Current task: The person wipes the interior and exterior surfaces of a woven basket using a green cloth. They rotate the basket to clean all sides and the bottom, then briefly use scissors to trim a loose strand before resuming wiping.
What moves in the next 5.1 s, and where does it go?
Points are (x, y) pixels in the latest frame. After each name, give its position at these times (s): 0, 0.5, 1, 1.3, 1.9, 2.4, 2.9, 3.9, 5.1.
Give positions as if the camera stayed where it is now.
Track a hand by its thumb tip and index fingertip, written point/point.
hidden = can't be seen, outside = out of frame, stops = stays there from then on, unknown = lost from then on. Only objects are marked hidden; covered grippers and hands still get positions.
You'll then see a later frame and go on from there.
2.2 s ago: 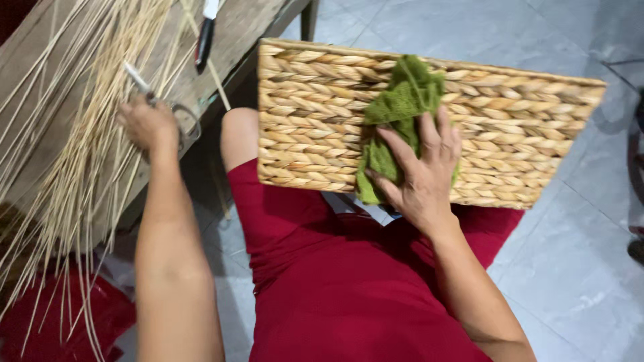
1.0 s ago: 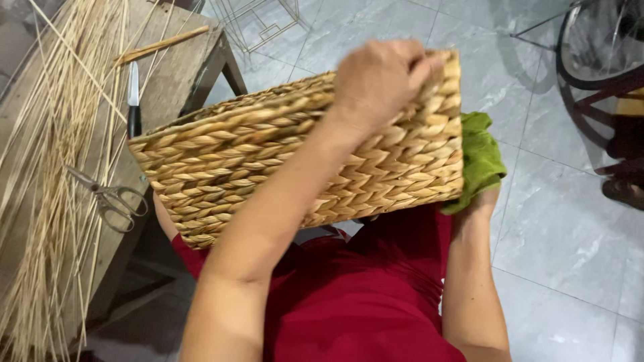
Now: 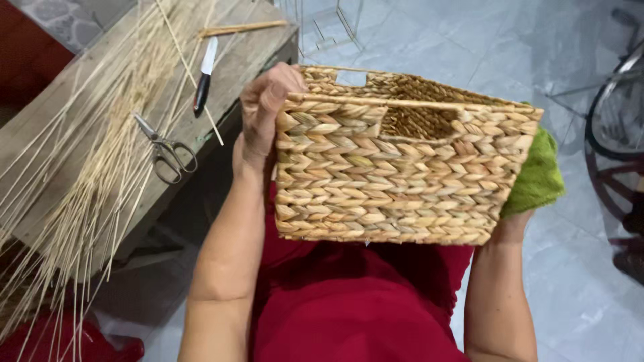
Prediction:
woven basket: (397, 161) (397, 156) (400, 148) (394, 144) (391, 148) (390, 142) (389, 140) (400, 141) (397, 136)
green cloth: (536, 173) (526, 171) (322, 158) (343, 149) (291, 170) (375, 181) (345, 211) (489, 191) (439, 183)
left hand: (281, 87)/(292, 105) (294, 95)/(296, 108) (297, 102)/(299, 115) (291, 103)/(289, 115) (288, 101)/(286, 117) (284, 103)/(285, 114) (284, 104)/(290, 117) (413, 118)/(392, 120) (409, 112)/(388, 112)
right hand: (530, 156)/(529, 130) (536, 145)/(532, 125) (330, 200)/(322, 167) (341, 185)/(328, 161) (301, 207)/(283, 181) (368, 226)/(356, 193) (358, 240)/(348, 227) (493, 211)/(497, 177) (434, 215)/(430, 181)

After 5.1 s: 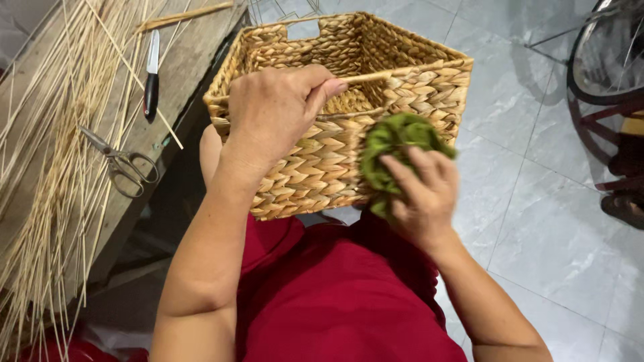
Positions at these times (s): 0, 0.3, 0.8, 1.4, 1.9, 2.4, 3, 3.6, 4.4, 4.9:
woven basket: (340, 113) (337, 112) (340, 112) (338, 123) (340, 128) (322, 143) (308, 136) (312, 140) (297, 141) (303, 144)
green cloth: (399, 156) (447, 166) (387, 177) (332, 165) (370, 159) (348, 172) (274, 146) (256, 151) (310, 177) (276, 209)
left hand: (346, 84)/(327, 87) (345, 79)/(326, 82) (345, 83)/(328, 83) (333, 90)/(320, 97) (336, 89)/(333, 95) (238, 78)/(260, 65) (211, 97)/(239, 96) (205, 92)/(233, 99) (202, 93)/(227, 95) (194, 98)/(224, 107)
right hand: (399, 190)/(388, 156) (440, 196)/(436, 165) (393, 209)/(380, 185) (332, 204)/(314, 179) (374, 201)/(360, 170) (355, 197)/(335, 166) (297, 168)/(266, 144) (268, 191)/(232, 167) (311, 203)/(287, 181) (284, 242)/(259, 231)

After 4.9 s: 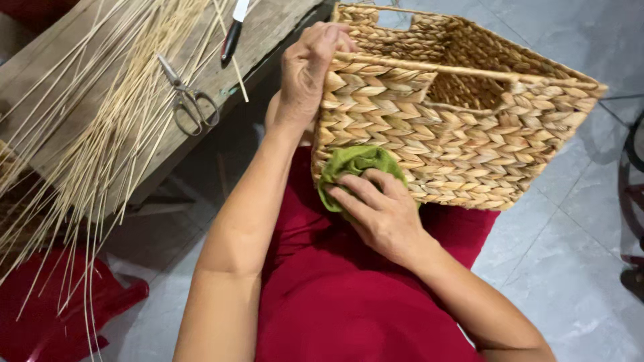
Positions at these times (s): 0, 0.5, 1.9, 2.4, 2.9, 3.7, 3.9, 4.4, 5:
woven basket: (451, 109) (468, 109) (508, 102) stops
green cloth: (357, 173) (478, 187) (561, 196) (444, 176) (443, 178) (427, 173) (418, 158) (407, 164) (415, 182)
left hand: (334, 35)/(344, 56) (403, 50)/(399, 37) (472, 126)/(470, 106) (445, 171)/(443, 143) (418, 163)/(422, 161) (410, 158)/(423, 148) (384, 131)/(404, 121) (372, 143)/(381, 137) (427, 160)/(422, 142)
right hand: (351, 208)/(338, 189) (462, 208)/(476, 173) (577, 203)/(609, 171) (484, 223)/(518, 171) (473, 191)/(486, 173) (499, 178)/(506, 143) (475, 193)/(467, 182) (452, 209)/(448, 200) (450, 235)/(444, 203)

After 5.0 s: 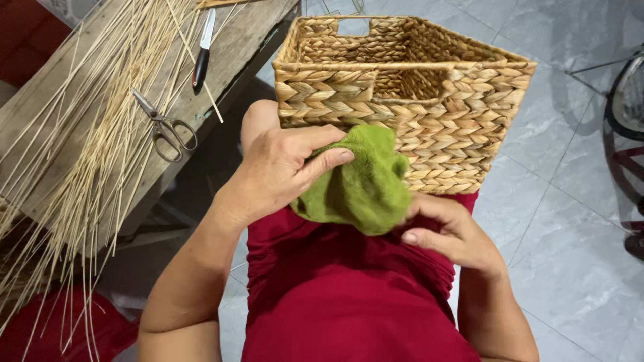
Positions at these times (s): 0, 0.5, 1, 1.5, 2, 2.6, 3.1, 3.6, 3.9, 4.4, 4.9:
woven basket: (402, 103) (402, 103) (402, 103) (402, 103) (402, 103) (402, 103) (402, 103) (411, 112) (394, 102) (388, 94) (407, 111)
green cloth: (358, 181) (381, 197) (379, 119) (369, 150) (395, 220) (426, 191) (467, 239) (509, 185) (502, 168) (473, 178) (561, 161)
left hand: (353, 159)/(350, 142) (344, 202)/(346, 164) (306, 53)/(307, 39) (283, 107)/(287, 72) (344, 222)/(339, 209) (445, 219)/(418, 189) (434, 231)/(459, 195) (497, 91)/(500, 60) (507, 83)/(473, 79) (487, 63)/(466, 66) outside/(292, 40)
right hand: (406, 227)/(397, 197) (442, 196)/(451, 173) (478, 92)/(514, 46) (465, 170)/(483, 126) (446, 238)/(434, 210) (418, 236)/(431, 194) (493, 269)/(483, 188) (506, 196)/(523, 171) (504, 177)/(532, 158) (468, 208)/(505, 175) (584, 170)/(594, 151)

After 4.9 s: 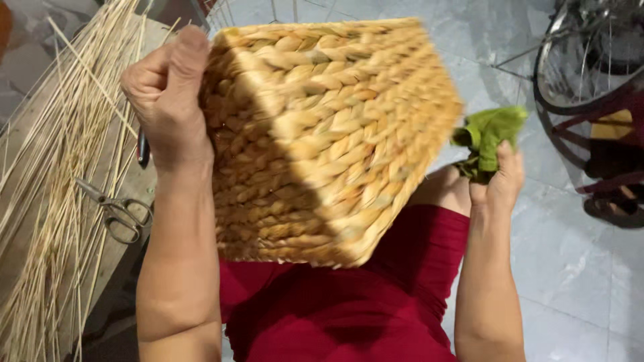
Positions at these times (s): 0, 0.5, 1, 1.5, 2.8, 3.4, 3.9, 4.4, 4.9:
woven basket: (322, 139) (340, 138) (324, 140) (317, 137) (320, 133) (327, 140) stops
green cloth: (489, 141) (489, 171) (477, 189) (352, 148) (304, 156) (334, 135) (352, 126) (450, 109) (410, 136)
left hand: (193, 46)/(203, 103) (178, 87)/(194, 105) (170, 109)/(205, 128) (195, 122)/(215, 133) (201, 116)/(221, 123) (311, 105)/(306, 109) (307, 109)/(306, 109) (305, 107)/(303, 107) (316, 107)/(311, 112)
right hand: (508, 144)/(512, 126) (507, 168)/(486, 155) (491, 181)/(471, 169) (356, 160)/(366, 126) (321, 180)/(296, 160) (352, 166)/(334, 136) (366, 156)/(359, 117) (442, 132)/(450, 97) (411, 160)/(406, 126)

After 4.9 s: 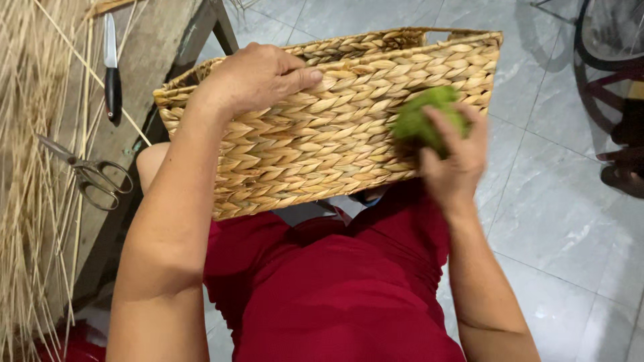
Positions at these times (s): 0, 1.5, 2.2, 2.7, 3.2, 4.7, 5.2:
woven basket: (332, 123) (334, 121) (343, 115) (323, 122) stops
green cloth: (430, 121) (443, 153) (342, 172) (309, 182) (222, 196) (222, 176) (356, 131)
left hand: (316, 79)/(310, 82) (318, 73)/(304, 78) (317, 71)/(303, 79) (195, 89)/(201, 80) (184, 91)/(197, 71) (178, 91)/(192, 70) (179, 91)/(196, 84)
right hand: (427, 149)/(427, 109) (432, 179)/(438, 146) (342, 197)/(328, 171) (318, 209)/(290, 186) (253, 220)/(212, 206) (241, 208)/(214, 181) (351, 159)/(346, 124)

